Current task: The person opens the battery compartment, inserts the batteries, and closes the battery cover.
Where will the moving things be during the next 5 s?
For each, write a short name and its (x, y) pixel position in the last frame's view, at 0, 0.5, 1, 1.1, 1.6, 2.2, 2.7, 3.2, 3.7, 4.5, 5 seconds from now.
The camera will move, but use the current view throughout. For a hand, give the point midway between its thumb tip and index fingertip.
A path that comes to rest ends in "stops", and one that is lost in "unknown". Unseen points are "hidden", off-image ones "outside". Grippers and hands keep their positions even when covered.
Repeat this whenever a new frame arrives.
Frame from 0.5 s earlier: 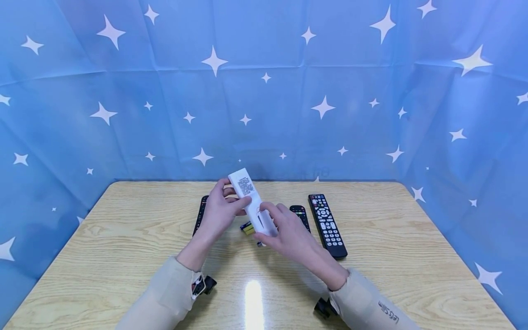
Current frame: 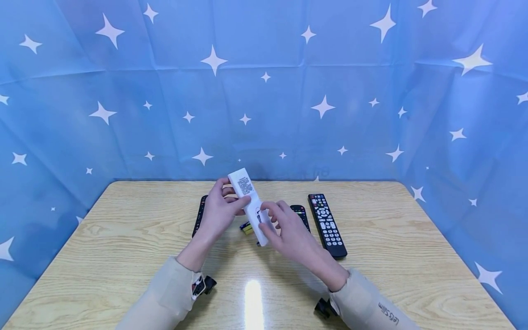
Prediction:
white remote control: (250, 206) (247, 205) (239, 206) (237, 205) (228, 207) (223, 208) (223, 208) (223, 208) (224, 208) (228, 209) (230, 210)
white battery cover: (266, 220) (271, 214) (274, 219) (275, 225) (273, 248) (273, 254) stops
dark blue battery: (261, 242) (261, 242) (261, 242) (261, 242) (261, 242) (261, 242) (263, 240) (263, 240) (263, 240) (257, 231) (253, 228)
left hand: (250, 189) (245, 189) (237, 189) (235, 189) (227, 191) (223, 192) (223, 192) (223, 192) (224, 193) (227, 193) (229, 194)
right hand: (266, 218) (273, 212) (276, 221) (275, 226) (273, 251) (275, 255) (271, 240) (270, 241) (272, 241) (266, 233) (262, 232)

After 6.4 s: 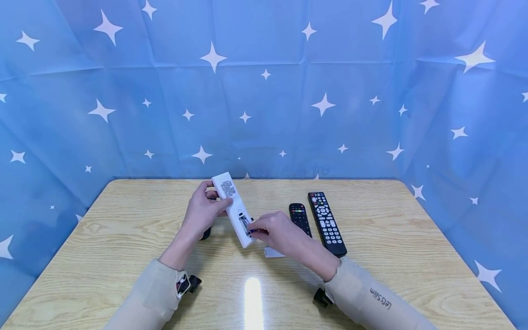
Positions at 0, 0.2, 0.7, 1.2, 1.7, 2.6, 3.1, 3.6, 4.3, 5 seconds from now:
white remote control: (233, 209) (234, 209) (235, 209) (237, 209) (241, 211) (230, 214) (224, 218) stops
dark blue battery: (247, 225) (247, 224) (246, 226) (247, 226) (250, 229) (238, 233) (231, 237) stops
left hand: (232, 193) (232, 192) (233, 191) (236, 191) (241, 192) (230, 195) (225, 198) stops
right hand: (256, 234) (256, 233) (255, 223) (254, 224) (256, 227) (263, 219) (259, 219) (253, 223) (256, 226) (258, 224)

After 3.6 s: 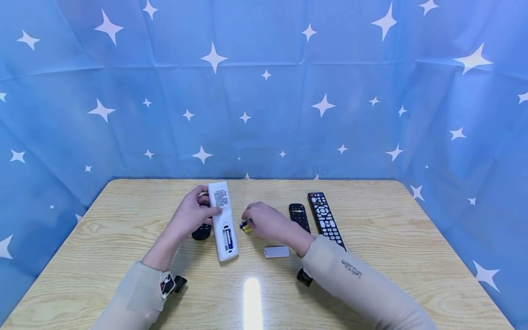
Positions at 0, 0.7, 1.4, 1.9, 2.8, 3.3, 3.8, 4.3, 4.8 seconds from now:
white remote control: (224, 221) (225, 222) (225, 222) (226, 222) (228, 221) (231, 220) (234, 219) (237, 218) (238, 217)
dark blue battery: (229, 239) (231, 240) (230, 240) (232, 239) (234, 238) (237, 237) (241, 236) (245, 236) (247, 237)
dark blue battery: (245, 224) (245, 224) (249, 223) (256, 223) (257, 218) (256, 214) (253, 217) (249, 225) (242, 232)
left hand: (224, 201) (226, 202) (226, 202) (227, 202) (229, 201) (232, 200) (234, 199) stops
right hand: (253, 223) (256, 226) (258, 224) (263, 227) (261, 221) (258, 216) (257, 220) (252, 223) (248, 228)

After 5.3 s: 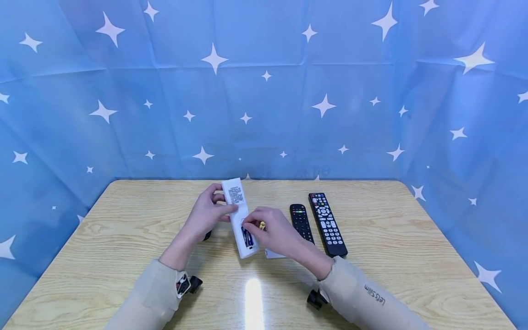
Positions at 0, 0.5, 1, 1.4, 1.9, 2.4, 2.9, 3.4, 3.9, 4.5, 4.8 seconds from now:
right hand: (249, 227) (253, 222) (253, 218) (253, 218) (254, 219) (254, 220) (255, 223) (273, 235) (277, 250) stops

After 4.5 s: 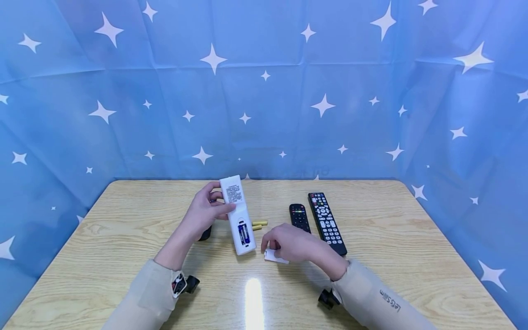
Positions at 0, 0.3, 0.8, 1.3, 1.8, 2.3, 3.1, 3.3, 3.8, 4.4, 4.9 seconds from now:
white remote control: (238, 214) (237, 214) (237, 214) (240, 216) (243, 218) (246, 219) (248, 220) (248, 220) (248, 218) (248, 218) (247, 213)
white battery cover: (276, 256) (275, 257) (271, 251) (262, 243) (256, 239) (253, 241) (254, 238) (254, 237) (255, 236) (255, 235) (256, 229)
left hand: (238, 196) (238, 195) (238, 196) (241, 198) (244, 200) (246, 200) (249, 201) (249, 200) (249, 199) (249, 200) (245, 196)
right hand: (276, 253) (276, 253) (272, 246) (266, 238) (263, 234) (261, 236) (260, 231) (261, 226) stops

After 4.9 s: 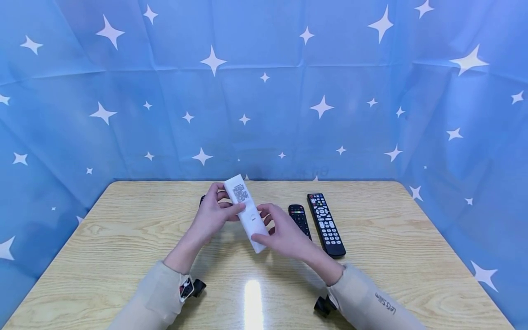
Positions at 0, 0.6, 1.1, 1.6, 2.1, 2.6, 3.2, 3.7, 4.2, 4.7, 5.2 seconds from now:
white remote control: (247, 214) (249, 212) (251, 209) (250, 209) (244, 212) (236, 216) (232, 221) (228, 223) stops
left hand: (245, 197) (247, 197) (255, 201) (254, 200) (249, 201) (243, 204) (241, 209) (239, 213) (238, 215) (233, 212) (217, 209)
right hand: (261, 222) (260, 221) (259, 219) (258, 219) (263, 228) (271, 226) (273, 224) (272, 226) stops

